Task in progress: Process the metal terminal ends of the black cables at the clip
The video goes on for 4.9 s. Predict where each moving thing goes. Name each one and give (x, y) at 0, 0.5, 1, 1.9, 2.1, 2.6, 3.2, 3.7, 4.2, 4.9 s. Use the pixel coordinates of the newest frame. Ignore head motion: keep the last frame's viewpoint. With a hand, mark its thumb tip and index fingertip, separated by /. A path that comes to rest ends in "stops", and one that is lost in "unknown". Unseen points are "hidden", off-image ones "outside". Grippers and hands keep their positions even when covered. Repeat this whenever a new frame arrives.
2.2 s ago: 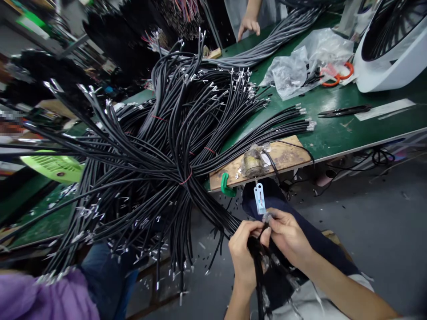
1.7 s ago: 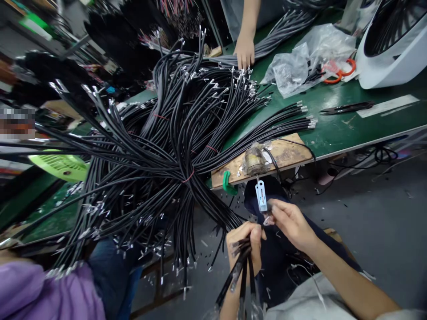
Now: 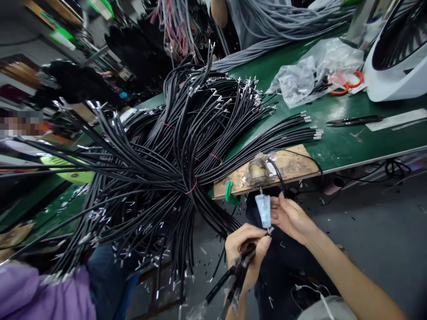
bundle of black cables with red rubber band: (191, 188) (192, 191) (191, 192) (191, 191) (191, 193) (190, 190) (191, 192) (190, 192) (190, 192) (191, 198)
left hand: (269, 236)/(270, 239) (284, 260)/(291, 257) (278, 253)/(281, 252) (278, 264)/(273, 265) (278, 256)/(274, 256) (265, 238)/(262, 241) (262, 249)/(265, 263) (266, 249)/(263, 253) (266, 233)/(267, 239) (269, 248)/(274, 246)
right hand: (277, 195)/(268, 207) (283, 260)/(278, 263) (286, 240)/(286, 251) (278, 247)/(275, 250) (276, 251)/(275, 249) (263, 196)/(256, 210) (269, 250)/(264, 258) (265, 199)/(269, 215) (265, 196)/(255, 211) (272, 246)/(274, 251)

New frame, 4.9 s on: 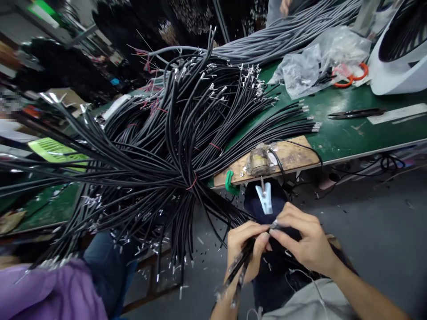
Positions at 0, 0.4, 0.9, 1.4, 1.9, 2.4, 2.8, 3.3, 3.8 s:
bundle of black cables with red rubber band: (192, 185) (195, 184) (192, 185) (196, 191) stops
left hand: (268, 234)/(274, 232) (269, 236)/(272, 240) (273, 235)/(276, 234) (273, 233)/(273, 237) (264, 232)/(266, 257) (267, 230)/(265, 244) (269, 232)/(265, 238) (268, 221)/(265, 227) (280, 237)/(284, 242)
right hand: (272, 232)/(274, 236) (269, 229)/(272, 233) (272, 225)/(279, 230) (274, 225)/(271, 231) (275, 230)/(265, 224) (271, 226)/(270, 229) (269, 211)/(275, 217) (266, 184)/(259, 200) (277, 248)/(279, 235)

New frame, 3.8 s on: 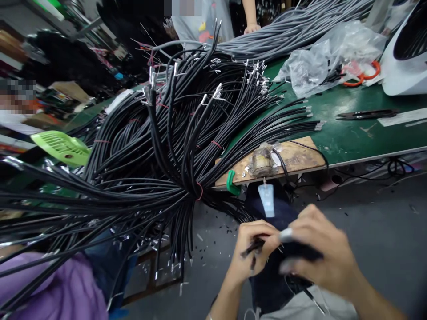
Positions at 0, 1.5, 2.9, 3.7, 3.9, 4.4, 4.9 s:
left hand: (282, 241)/(285, 246) (280, 237)/(277, 247) (268, 230)/(263, 246) (276, 238)/(266, 246) (267, 237)/(260, 242) (260, 227)/(262, 233) (261, 236)/(256, 245)
right hand: (278, 254)/(280, 240) (283, 212)/(285, 221) (273, 229)/(273, 234) (272, 216)/(283, 225) (272, 186)/(267, 201) (275, 246)/(254, 216) (258, 227)/(264, 231)

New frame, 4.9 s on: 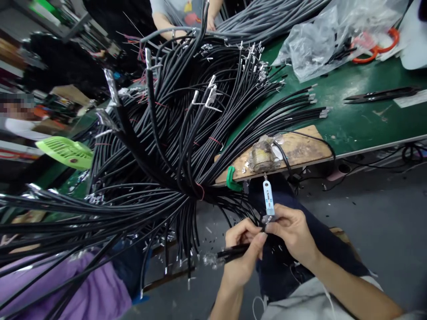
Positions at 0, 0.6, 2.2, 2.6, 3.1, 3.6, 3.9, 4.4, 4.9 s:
bundle of black cables with red rubber band: (199, 191) (200, 193) (165, 169) (175, 151) (184, 149) (188, 150) stops
left hand: (265, 234)/(260, 242) (270, 240)/(266, 243) outside outside/(190, 299) (258, 242)/(258, 244) (275, 236)/(279, 237) (269, 233)/(274, 230) (272, 233)/(278, 215) (270, 229)/(275, 223)
right hand: (261, 225)/(267, 229) (275, 216)/(278, 218) (170, 196)/(179, 202) (192, 179)/(199, 160) (277, 231)/(271, 232) (275, 215)/(284, 232) (287, 200)/(288, 207) (275, 221)/(278, 222) (279, 210)/(281, 219)

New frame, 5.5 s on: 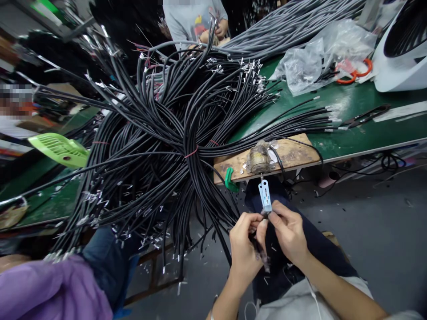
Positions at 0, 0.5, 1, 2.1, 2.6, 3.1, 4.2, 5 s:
left hand: (264, 221)/(265, 225) (261, 220)/(263, 242) (268, 225)/(259, 238) (266, 220)/(260, 222) (270, 223)/(266, 224) (262, 245)/(264, 247) (270, 230)/(271, 232) (267, 227)/(267, 248)
right hand: (268, 213)/(267, 223) (274, 207)/(268, 215) (264, 215)/(268, 221) (266, 181)/(260, 199) (280, 181)/(267, 195) (285, 214)/(284, 220) (274, 212)/(279, 223) (270, 223)/(272, 227)

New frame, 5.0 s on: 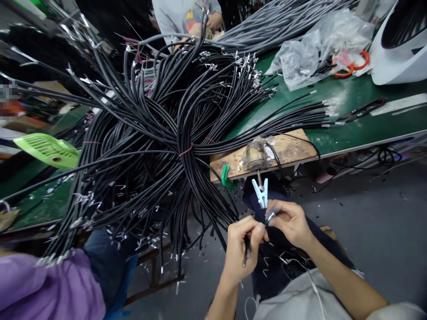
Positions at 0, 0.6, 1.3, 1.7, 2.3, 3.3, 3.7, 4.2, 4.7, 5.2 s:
left hand: (264, 224)/(264, 244) (262, 221)/(266, 236) (260, 222)/(257, 222) (265, 215)/(264, 218) (263, 235)/(264, 222) (263, 226)/(261, 236) (262, 219)/(265, 224) (256, 216)/(255, 241) (262, 218)/(264, 228) (258, 216)/(260, 230)
right hand: (267, 219)/(269, 223) (267, 221)/(266, 229) (265, 174)/(250, 184) (264, 175)/(250, 184) (283, 198)/(281, 200) (264, 216)/(270, 220) (267, 209)/(266, 218) (259, 219)/(260, 214) (263, 213)/(263, 216) (263, 216)/(262, 213)

